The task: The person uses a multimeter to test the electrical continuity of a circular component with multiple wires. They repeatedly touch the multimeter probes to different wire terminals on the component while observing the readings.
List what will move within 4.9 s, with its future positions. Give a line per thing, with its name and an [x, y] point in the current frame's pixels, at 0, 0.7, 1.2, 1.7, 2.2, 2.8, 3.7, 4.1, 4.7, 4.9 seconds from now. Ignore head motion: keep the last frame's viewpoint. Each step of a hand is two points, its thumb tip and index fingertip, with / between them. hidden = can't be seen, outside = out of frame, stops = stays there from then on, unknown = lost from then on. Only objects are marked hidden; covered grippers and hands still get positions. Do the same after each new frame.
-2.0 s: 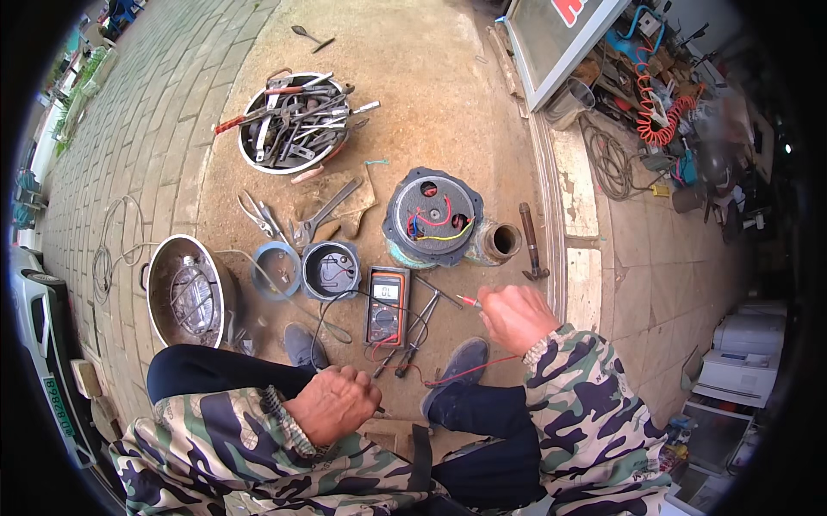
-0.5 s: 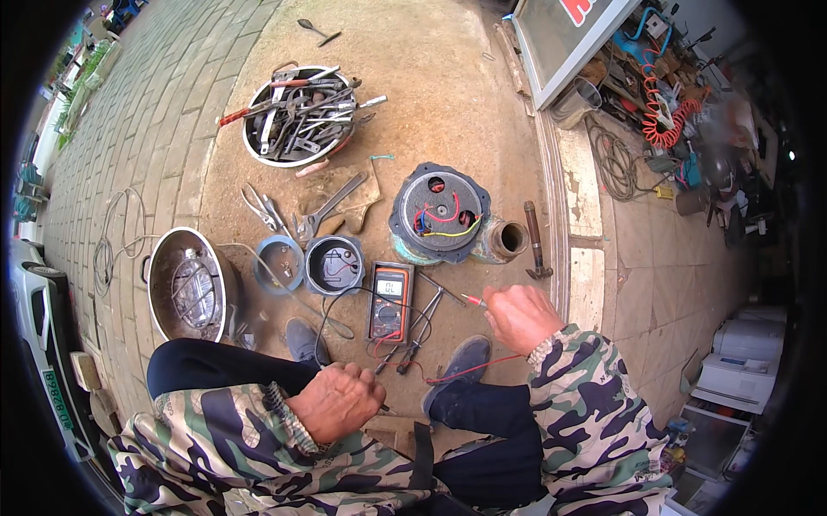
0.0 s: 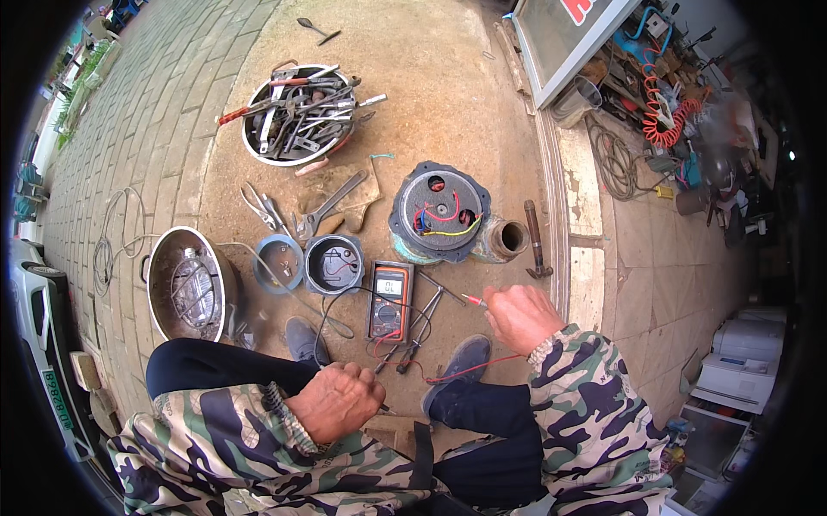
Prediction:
red multimeter probe: [479, 302] [451, 257] [446, 265] [447, 254] [449, 258] [446, 254] [445, 252] [447, 256] [447, 256] [455, 261]
right hand: [490, 314]/[495, 303] [456, 269]/[468, 267] [452, 278]/[462, 272] [452, 266]/[465, 265] [458, 271]/[466, 266] [451, 263]/[463, 262] [452, 263]/[464, 262] [453, 267]/[464, 264] [454, 269]/[465, 265] [460, 272]/[471, 269]

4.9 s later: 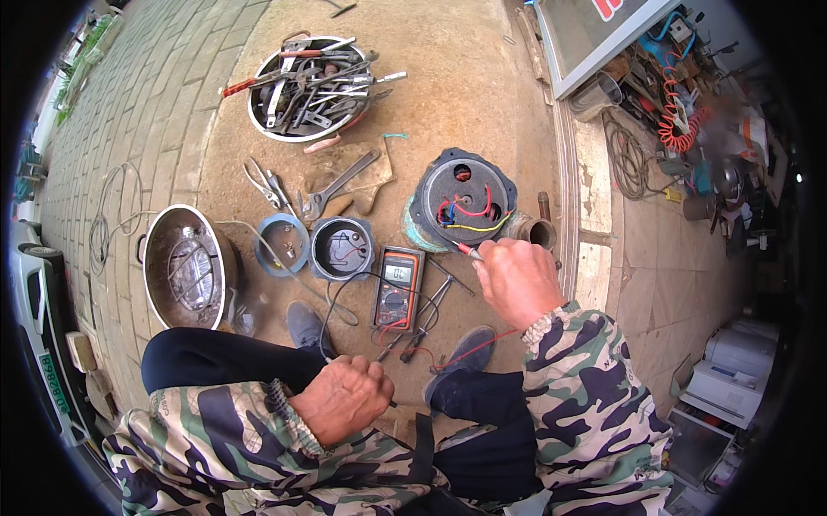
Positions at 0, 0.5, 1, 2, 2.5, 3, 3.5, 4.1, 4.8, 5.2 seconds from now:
red multimeter probe: [472, 253] [466, 245] [463, 288] [523, 270] [515, 277] [493, 280] [488, 268] [493, 270] [499, 270] [495, 260]
black multimeter probe: [389, 402] [391, 403] [390, 405] [391, 402] [389, 403] [412, 397] [426, 285] [423, 219] [422, 209] [421, 208]
left hand: [368, 395]/[367, 387] [369, 397]/[368, 388] [370, 399]/[367, 389] [369, 396]/[367, 387] [366, 396]/[365, 387] [393, 397]/[396, 381] [428, 293]/[422, 307] [425, 228]/[423, 193] [418, 221]/[434, 197] [418, 220]/[435, 197]
right hand: [476, 265]/[488, 262] [471, 258]/[484, 256] [468, 295]/[475, 287] [528, 283]/[537, 278] [519, 285]/[533, 283] [499, 290]/[507, 283] [496, 281]/[504, 273] [500, 282]/[508, 277] [506, 282]/[514, 274] [502, 276]/[509, 270]

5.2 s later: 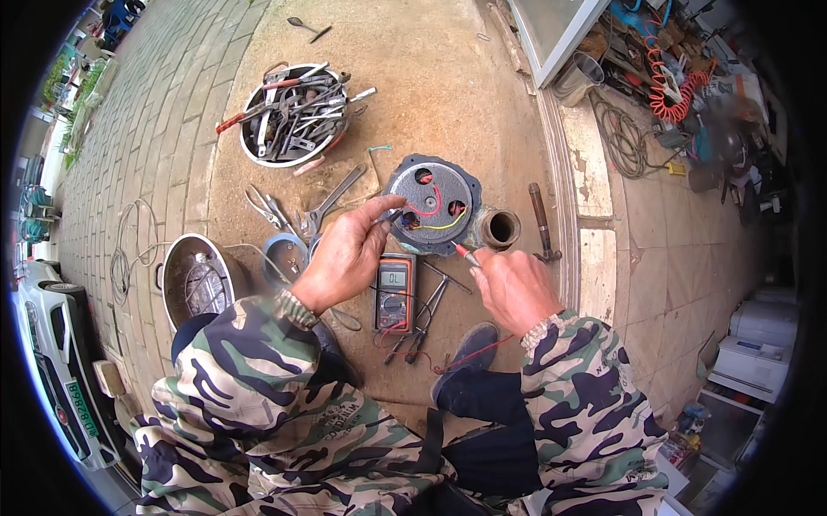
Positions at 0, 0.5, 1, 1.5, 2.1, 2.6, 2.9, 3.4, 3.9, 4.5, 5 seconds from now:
red multimeter probe: [469, 257] [465, 250] [458, 258] hidden hidden hidden [398, 332] [479, 253] [474, 247] stops
right hand: [477, 271]/[484, 266] [471, 264]/[478, 261] [466, 274]/[468, 262] [397, 316]/[399, 315] [400, 310]/[403, 307] [392, 314]/[399, 313] [405, 336]/[406, 333] [484, 266]/[486, 255] [478, 257]/[483, 249] [480, 254]/[483, 241] [480, 255]/[485, 251]

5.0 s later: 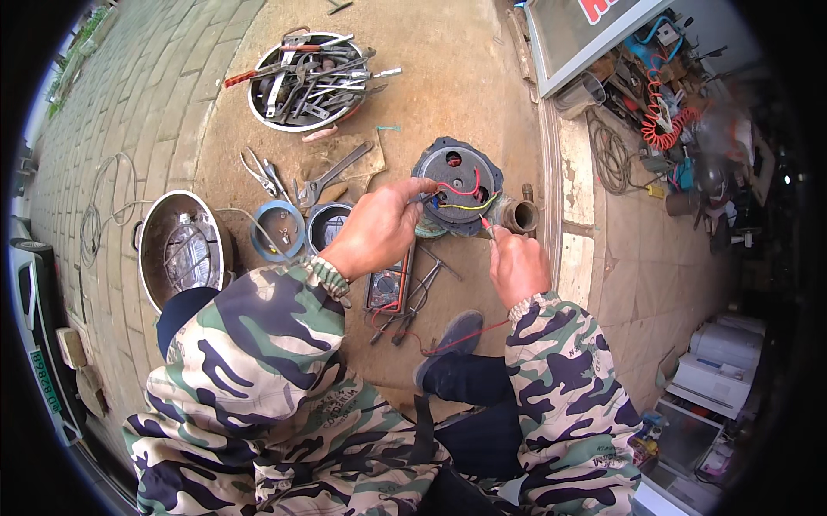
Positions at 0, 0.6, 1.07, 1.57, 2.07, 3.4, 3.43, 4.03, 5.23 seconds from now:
left hand: [417, 207]/[431, 186] [416, 207]/[432, 186] [416, 206]/[430, 186] [421, 203]/[437, 166] [425, 206]/[443, 174] [417, 200]/[430, 181] stops

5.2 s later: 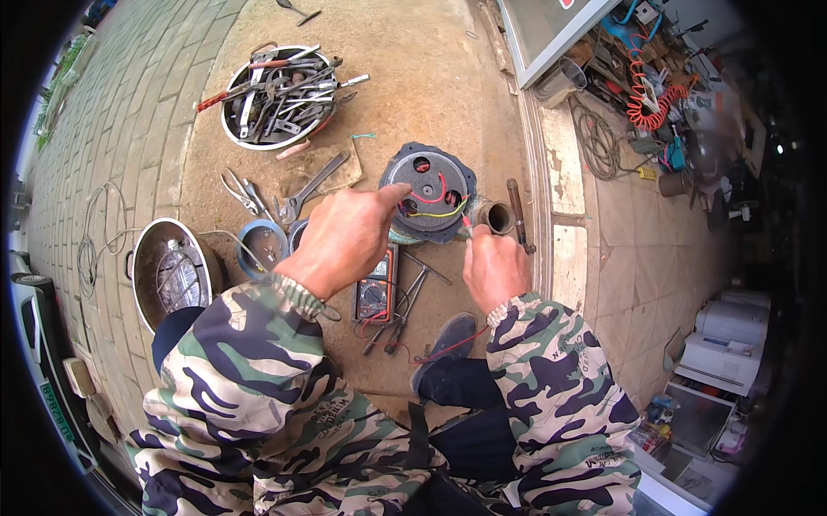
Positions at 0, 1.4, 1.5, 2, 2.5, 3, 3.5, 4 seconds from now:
left hand: [386, 212]/[400, 191] [389, 212]/[407, 178] [387, 213]/[406, 175] [387, 215]/[403, 186] stops

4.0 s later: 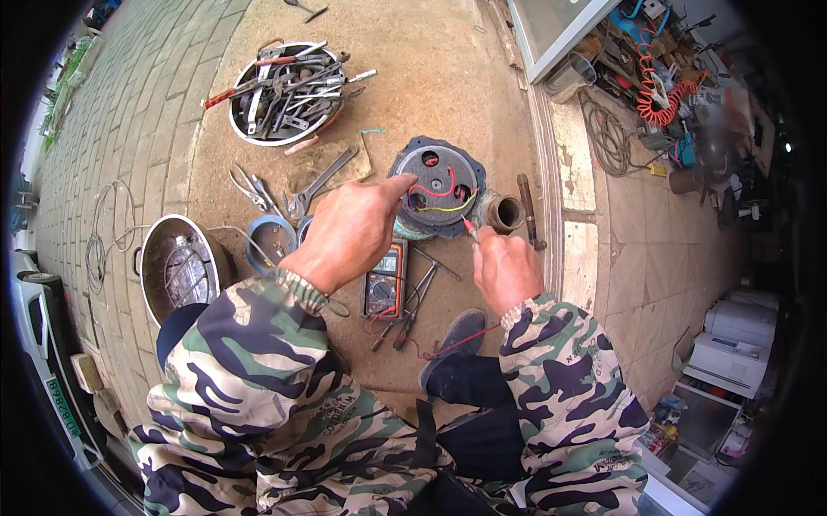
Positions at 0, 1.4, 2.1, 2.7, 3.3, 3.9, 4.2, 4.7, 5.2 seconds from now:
red multimeter probe: [472, 231] [437, 318] [432, 318] [430, 329] [447, 319] [447, 319] [444, 318] [443, 320] [429, 321]
black multimeter probe: hidden [410, 350] [409, 344] [407, 366] [406, 368] [402, 370] [397, 370] [394, 367] [386, 361]
left hand: [392, 206]/[406, 181] [391, 351]/[390, 342] [388, 347]/[390, 338] [382, 361]/[385, 357] [381, 362]/[384, 358] [377, 362]/[385, 353] [375, 361]/[383, 350] [368, 360]/[377, 349] [366, 359]/[372, 351]
right hand: [475, 247]/[483, 247] [452, 324]/[455, 320] [450, 322]/[452, 320] [448, 333]/[449, 331] [465, 323]/[467, 322] [465, 322]/[468, 323] [464, 324]/[468, 321] [460, 324]/[462, 324] [444, 330]/[445, 328]

